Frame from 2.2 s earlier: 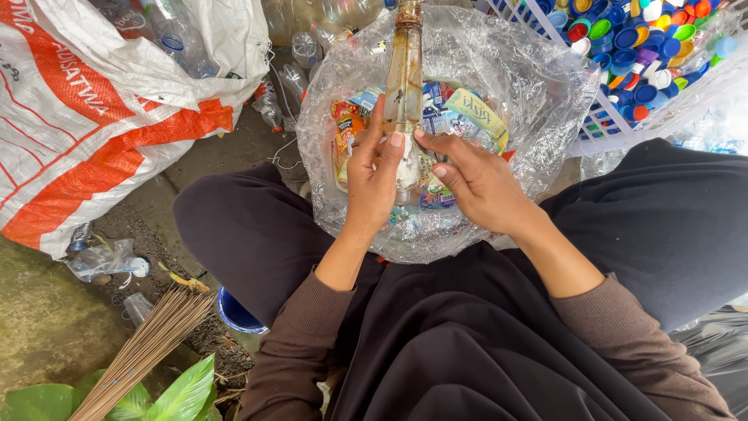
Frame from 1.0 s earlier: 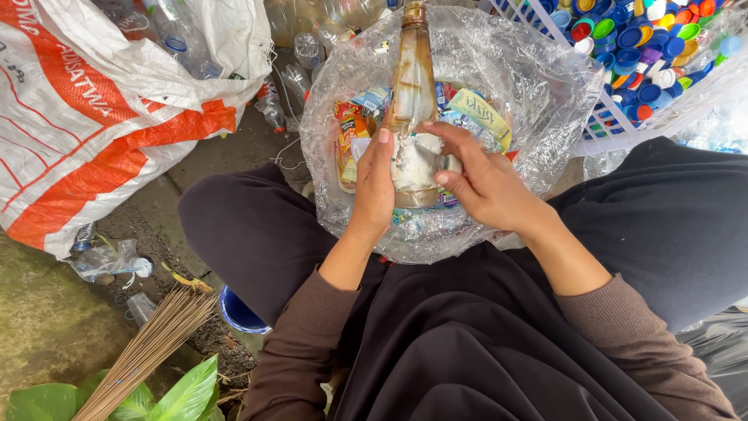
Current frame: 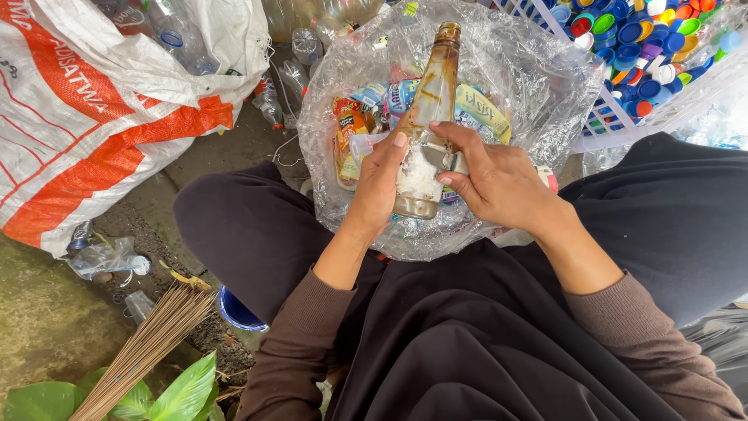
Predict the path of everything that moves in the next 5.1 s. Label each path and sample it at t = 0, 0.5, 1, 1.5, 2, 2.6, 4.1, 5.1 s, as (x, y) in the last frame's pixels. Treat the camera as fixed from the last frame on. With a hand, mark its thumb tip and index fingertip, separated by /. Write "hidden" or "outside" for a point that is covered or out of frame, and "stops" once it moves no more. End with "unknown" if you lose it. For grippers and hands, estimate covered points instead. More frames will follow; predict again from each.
stained glass bottle: (429, 126) (402, 109) (382, 118) (369, 118) (393, 140) (411, 153) (421, 153) (412, 149)
red, white and blue utility knife: (453, 160) (475, 145) (476, 153) (467, 205) (485, 163) (475, 193) (480, 177) (512, 169)
left hand: (404, 139)/(416, 112) (380, 125)/(391, 101) (421, 170)/(391, 113) (430, 168)/(379, 112) (343, 111)/(423, 112) (397, 144)/(402, 105) (426, 141)/(417, 100) (449, 151)/(408, 97)
right hand: (440, 173)/(440, 124) (467, 149)/(480, 109) (464, 153)/(455, 107) (423, 179)/(425, 150) (445, 173)/(450, 116) (459, 143)/(454, 144) (490, 101)/(479, 113) (455, 145)/(447, 132)

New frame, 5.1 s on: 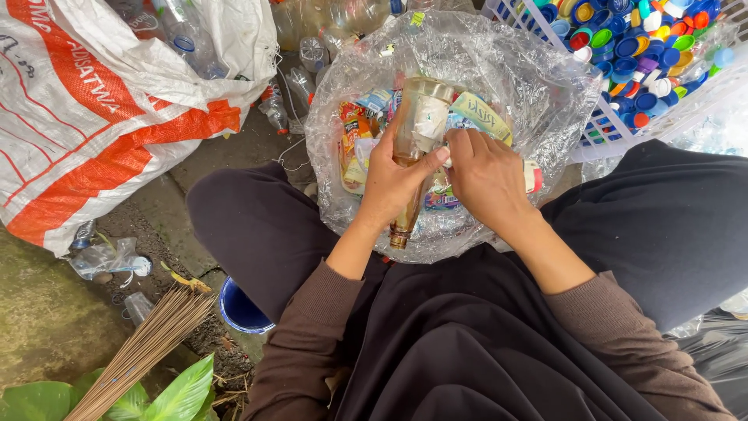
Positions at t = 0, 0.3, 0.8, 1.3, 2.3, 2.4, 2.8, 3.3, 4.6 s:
stained glass bottle: (416, 154) (417, 155) (423, 158) (425, 158) (427, 161) (423, 160) (417, 163) (429, 162) (431, 162)
red, white and blue utility knife: (514, 175) (516, 172) (517, 163) (519, 166) (516, 169) (475, 150) (452, 160) (459, 146) (541, 174)
left hand: (453, 156)/(412, 104) (447, 149)/(412, 102) (455, 172)/(416, 141) (455, 158)/(419, 96) (456, 144)/(413, 90) (458, 148)/(399, 87) (460, 164)/(405, 99) (459, 174)/(413, 114) (451, 156)/(421, 119)
right hand: (458, 151)/(451, 138) (459, 146)/(451, 132) (466, 157)/(471, 156) (467, 158)/(473, 154) (467, 153)/(477, 150) (464, 154)/(470, 135) (448, 161)/(450, 147) (452, 150)/(448, 143) (468, 134)/(457, 134)

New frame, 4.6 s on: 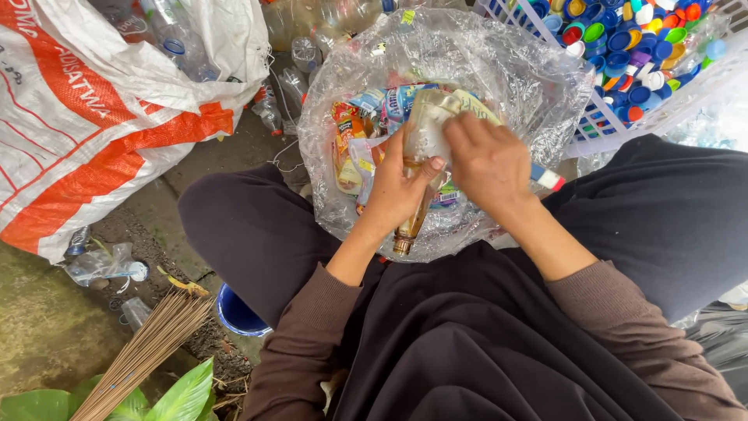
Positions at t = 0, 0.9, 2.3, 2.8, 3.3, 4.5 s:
stained glass bottle: (422, 161) (417, 157) (621, 52) hidden hidden hidden
red, white and blue utility knife: (532, 171) (522, 184) (605, 145) hidden hidden outside
left hand: (442, 155)/(412, 119) (397, 136)/(415, 116) (395, 129)/(404, 108) (359, 88)/(358, 73) outside (394, 30)/outside
right hand: (458, 132)/(448, 133) (440, 153)/(434, 156) (699, 71)/(690, 55) unknown

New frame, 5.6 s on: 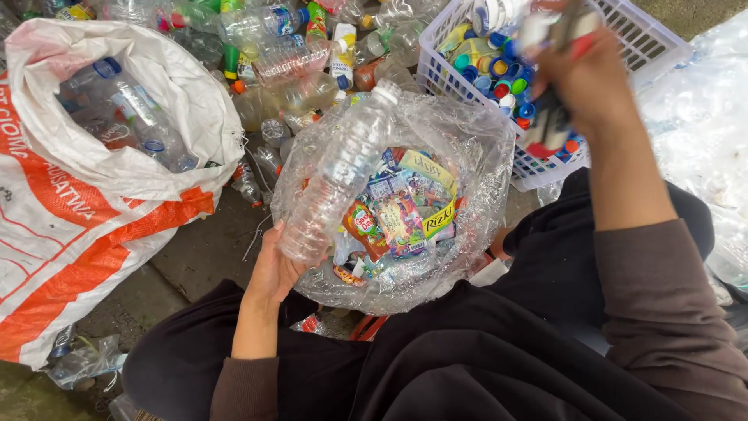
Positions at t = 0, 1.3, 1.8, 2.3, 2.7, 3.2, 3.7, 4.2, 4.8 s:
red, white and blue utility knife: (561, 76) (421, 219) (446, 192) (440, 187) (445, 180) (420, 180) (431, 173) (429, 180) (416, 186)
large clear plastic bottle: (339, 175) (345, 167) (105, 389) (254, 392) (240, 393) (172, 190) (374, 154) (378, 190) (374, 211)
left hand: (277, 219)/(309, 222) (360, 209)/(347, 194) (150, 406)/(148, 398) (259, 404)/(262, 387) (234, 408)/(241, 393) (236, 227)/(191, 205) (371, 193)/(353, 172) (374, 196)/(364, 186) (362, 200)/(360, 181)
right hand: (528, 57)/(533, 27) (380, 221)/(400, 214) (411, 189)/(404, 173) (405, 190)/(405, 171) (416, 165)/(409, 161) (385, 172)/(377, 159) (392, 188)/(406, 179) (390, 199)/(412, 190) (382, 214)/(402, 204)

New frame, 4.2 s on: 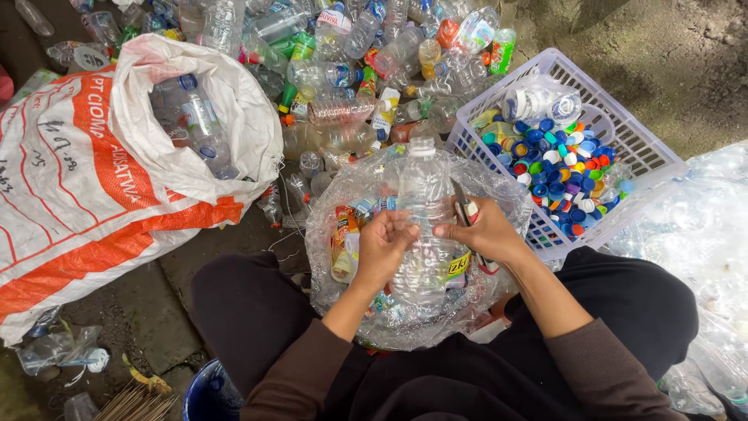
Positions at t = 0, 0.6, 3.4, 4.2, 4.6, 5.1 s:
red, white and blue utility knife: (471, 222) (457, 226) hidden hidden (636, 240) (494, 309)
large clear plastic bottle: (422, 222) (416, 240) hidden hidden hidden hidden
small clear bottle with orange cap: (269, 205) (269, 205) (273, 223) (272, 225) (294, 198) (434, 304)
left hand: (417, 227)/(408, 216) (410, 226)/(409, 211) (293, 236)/(291, 243) (291, 227)/(288, 238) (302, 221)/(303, 230) (402, 301)/(400, 295)
right hand: (432, 232)/(453, 228) (421, 245)/(440, 239) unknown

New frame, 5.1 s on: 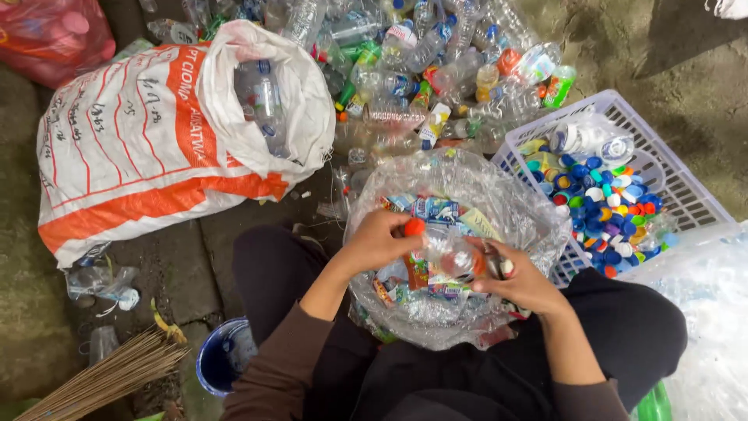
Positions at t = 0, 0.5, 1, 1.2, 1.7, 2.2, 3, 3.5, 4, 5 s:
red, white and blue utility knife: (500, 267) (455, 266) (445, 273) (440, 278) (458, 283) (450, 308) (451, 304) (445, 305) (486, 302) (449, 280)
small clear bottle with orange cap: (450, 250) (423, 209) (426, 204) (425, 202) (436, 197) (414, 191) (451, 245) (451, 245) (451, 245) (435, 209)
left hand: (422, 244)/(419, 240) (415, 209)/(412, 196) (424, 212)/(412, 190) (422, 211)/(409, 188) (435, 211)/(419, 184) (421, 202)/(398, 183) (451, 243)/(447, 243) (439, 236)/(438, 235) (422, 226)/(421, 218) (429, 213)/(424, 199)
right hand: (472, 288)/(471, 242) (447, 255)/(462, 231) (438, 251)/(443, 238) (428, 252)/(435, 245) (449, 257)/(456, 251) (441, 280)/(440, 276) (450, 266)/(447, 264) (441, 267)/(439, 267) (489, 262)/(487, 259) (439, 259)/(447, 251)

